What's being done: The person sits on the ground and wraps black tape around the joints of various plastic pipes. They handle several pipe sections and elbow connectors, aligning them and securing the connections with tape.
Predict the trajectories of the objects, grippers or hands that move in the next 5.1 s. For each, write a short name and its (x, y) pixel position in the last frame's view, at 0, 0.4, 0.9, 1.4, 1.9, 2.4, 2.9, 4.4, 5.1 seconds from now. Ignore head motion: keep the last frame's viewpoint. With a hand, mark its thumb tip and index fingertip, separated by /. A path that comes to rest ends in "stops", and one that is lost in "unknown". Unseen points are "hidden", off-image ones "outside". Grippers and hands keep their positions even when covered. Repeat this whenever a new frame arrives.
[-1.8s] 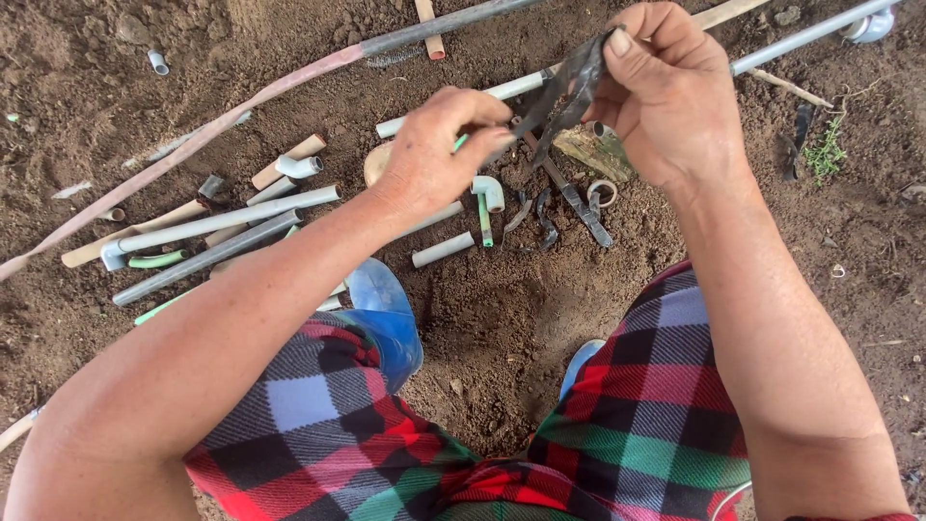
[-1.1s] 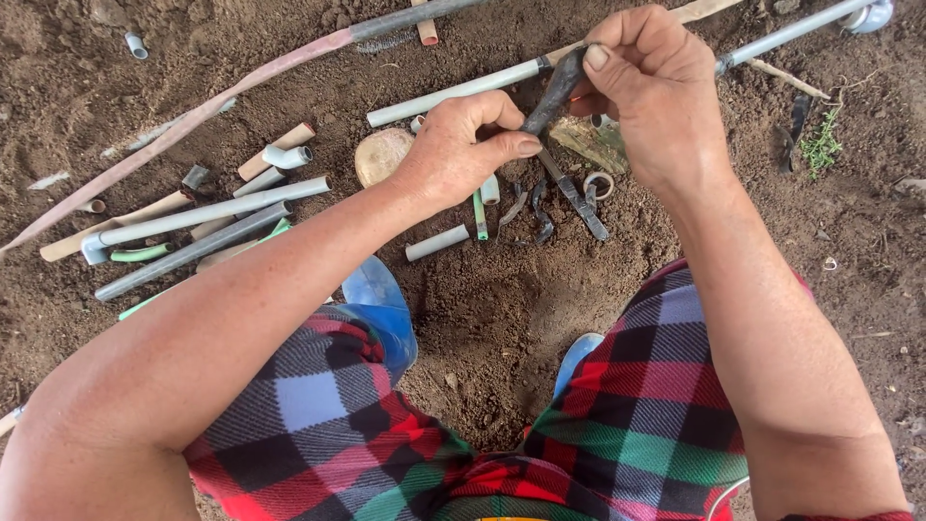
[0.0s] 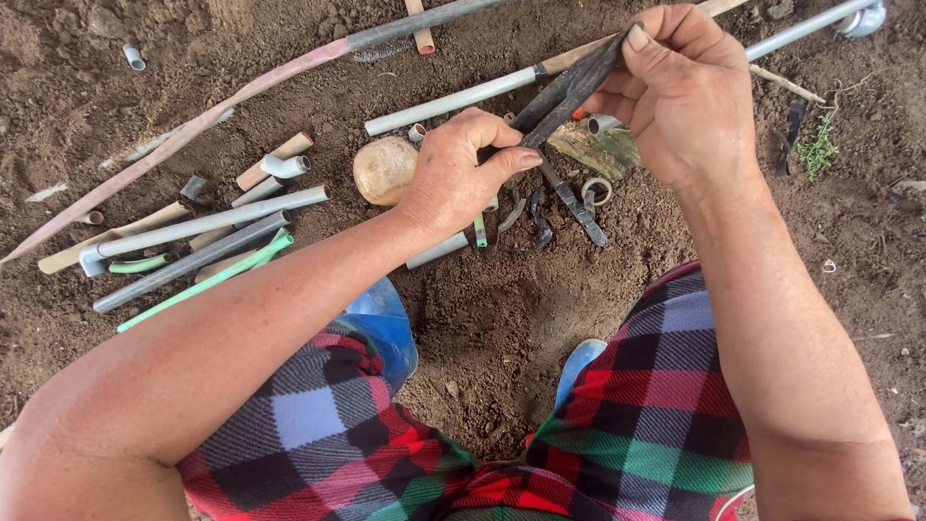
black rubber tape strip: (567, 91) (577, 90) (581, 87) (584, 85) (587, 79) (578, 82) (559, 138) (528, 126) (505, 111)
left hand: (536, 162)/(523, 152) (530, 165)/(524, 157) (520, 164)/(514, 163) (511, 162)/(507, 165) (510, 151)/(491, 142) (502, 207)/(493, 187) (534, 95)/(531, 52) (525, 114)/(525, 112) (506, 56)/(498, 64)
right hand: (624, 34)/(631, 45) (638, 25)/(648, 37) (669, 6)/(660, 4) outside (698, 9)/outside outside/(679, 0) (575, 72)/(575, 69) (541, 99)/(539, 97) (519, 147)/(515, 98)

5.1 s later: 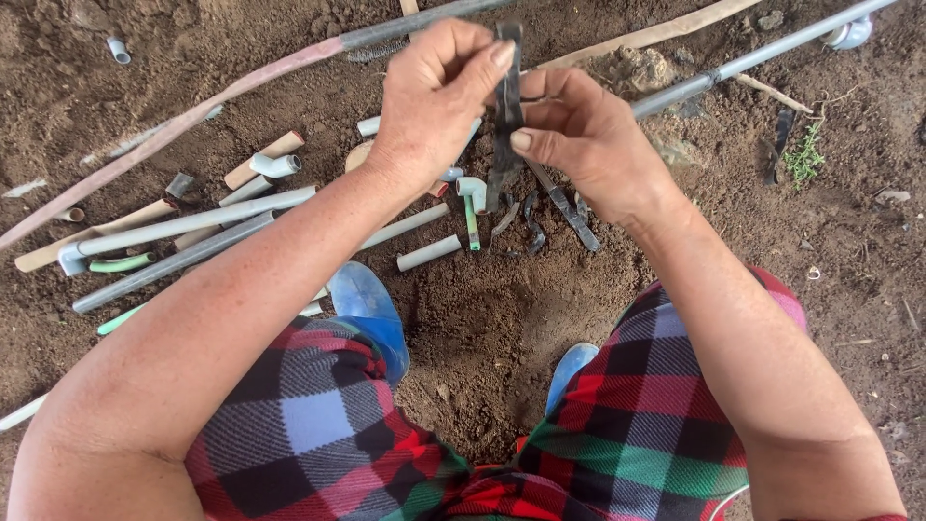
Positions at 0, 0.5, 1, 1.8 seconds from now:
black rubber tape strip: (508, 110) (502, 84) (490, 98) (453, 79)
left hand: (510, 54)/(502, 62) (495, 20)/(490, 34) (486, 0)/(495, 32) outside
right hand: (521, 147)/(517, 97) (504, 132)/(516, 129) (512, 169)/(514, 134) (475, 204)/(471, 207)

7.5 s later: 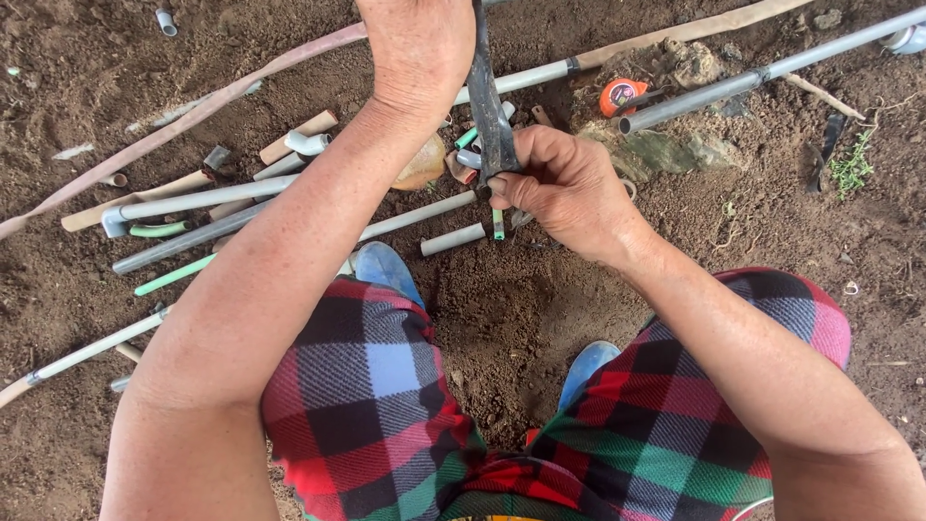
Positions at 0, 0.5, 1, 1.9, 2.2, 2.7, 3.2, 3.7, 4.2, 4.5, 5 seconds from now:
black rubber tape strip: (486, 98) (495, 107) (516, 96) (562, 72) (571, 73) (578, 72) (559, 71) (583, 67) (636, 46) (598, 64) (619, 44)
right hand: (483, 178)/(487, 171) (498, 193)/(492, 184) (598, 49)/(580, 51) (592, 21)/(586, 35) (597, 21)/(593, 25) outside/(623, 5) outside outside outside outside outside

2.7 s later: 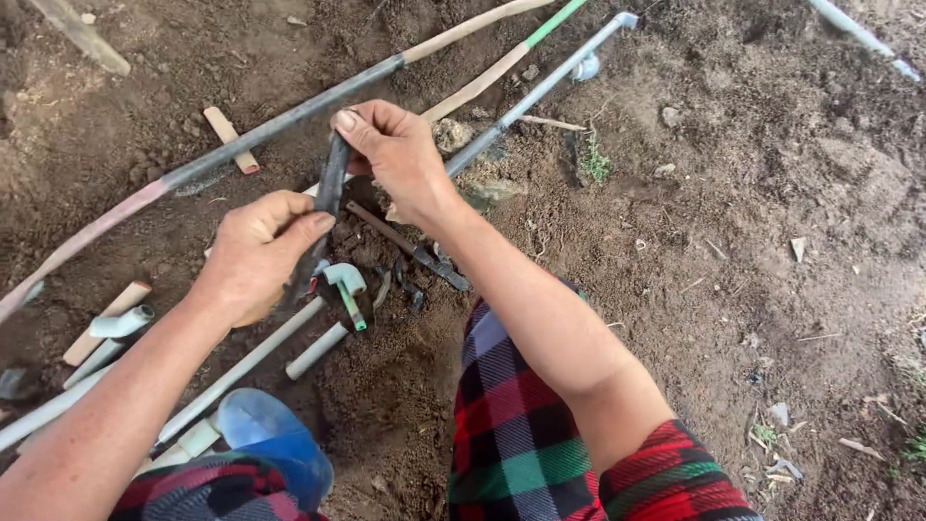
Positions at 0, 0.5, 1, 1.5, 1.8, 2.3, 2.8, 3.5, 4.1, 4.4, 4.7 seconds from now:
black rubber tape strip: (331, 185) (318, 188) (338, 178) (364, 154) (329, 182) (344, 160) (329, 183) (332, 186) (335, 182) (341, 178) (341, 175)
left hand: (327, 216)/(322, 217) (307, 236)/(307, 255) (293, 265)/(295, 280) (300, 270)/(285, 230) (337, 260)/(310, 197) (320, 248)/(303, 203) (326, 219)/(326, 208) (330, 232)/(333, 232) (299, 251)/(310, 251) (308, 249)/(316, 251) (308, 250)/(316, 246)
right hand: (341, 114)/(341, 129) (346, 114)/(341, 124) (393, 79)/(392, 92) (348, 94)/(345, 99) (325, 102)/(329, 114) (349, 91)/(346, 98) (330, 108)/(334, 125) (353, 103)/(349, 112) (362, 101)/(359, 115) (371, 96)/(371, 111) (373, 96)/(370, 100)

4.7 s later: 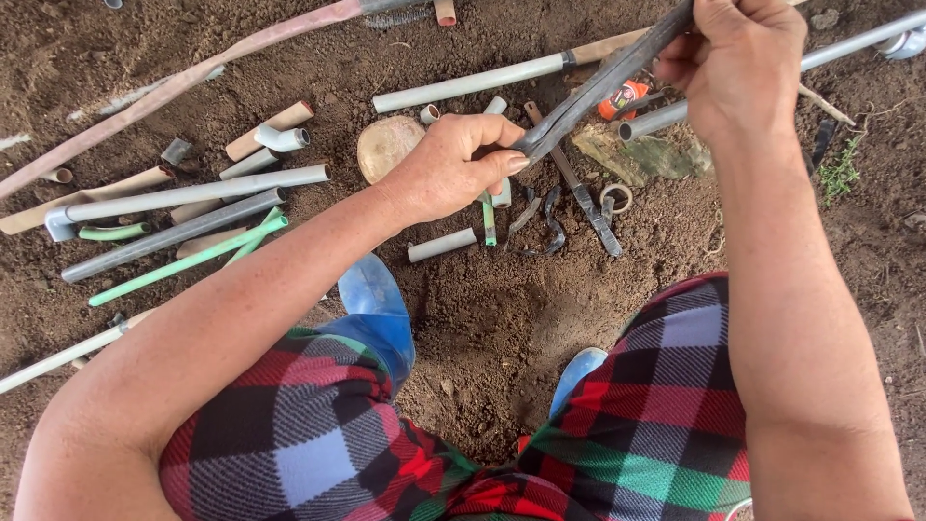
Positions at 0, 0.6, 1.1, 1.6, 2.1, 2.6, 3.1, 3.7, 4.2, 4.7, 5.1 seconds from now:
black rubber tape strip: (600, 84) (586, 100) (579, 171) (571, 150) (600, 151) (620, 122) (639, 93) (651, 97) (610, 100) (512, 159) (555, 142)
left hand: (521, 162)/(529, 159) (501, 162)/(504, 126) (598, 153)/(578, 149) (580, 137)/(569, 126) (595, 156)/(603, 135) (584, 170)/(587, 155) (568, 179)/(564, 167) (559, 179)/(547, 174) (512, 171)/(511, 174) (537, 189)/(542, 129) (557, 164)/(554, 152)
right hand: outside (657, 18)/(650, 41) (610, 139)/(607, 135) (634, 138)/(622, 112) (656, 80)/(666, 75) (696, 43)/(709, 47) (748, 11)/(760, 27) (766, 10)/(778, 27) (716, 34)/(730, 22) (526, 162)/(525, 153) (561, 142)/(559, 139)

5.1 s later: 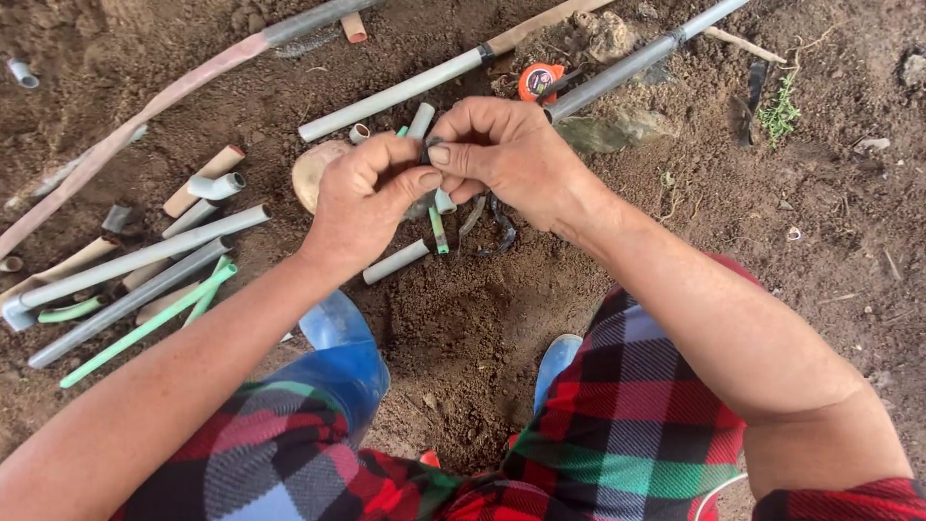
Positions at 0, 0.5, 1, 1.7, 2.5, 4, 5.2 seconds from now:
black rubber tape strip: (428, 156) (414, 215) (383, 220) (383, 219) (446, 240) (437, 298) (437, 298)
long grey pipe with elbow end: (716, 12) (716, 12) (665, 12) (521, 35) (521, 35) (521, 35) outside
long pale pipe with tan section and taped joints: (209, 320) (209, 320) (209, 320) (209, 320) (209, 320) (209, 320) (227, 243)
left hand: (436, 178)/(434, 165) (416, 193)/(414, 202) (376, 200)/(372, 205) (373, 203)/(370, 209) (436, 285)/(438, 288) (343, 259)/(321, 222) (250, 243)/(262, 253)
right hand: (432, 156)/(430, 153) (578, 119)/(556, 93) (564, 104)/(548, 82) (454, 125)/(456, 104) (450, 195)/(448, 199) (393, 212)/(391, 204) (592, 20)/(583, 16)

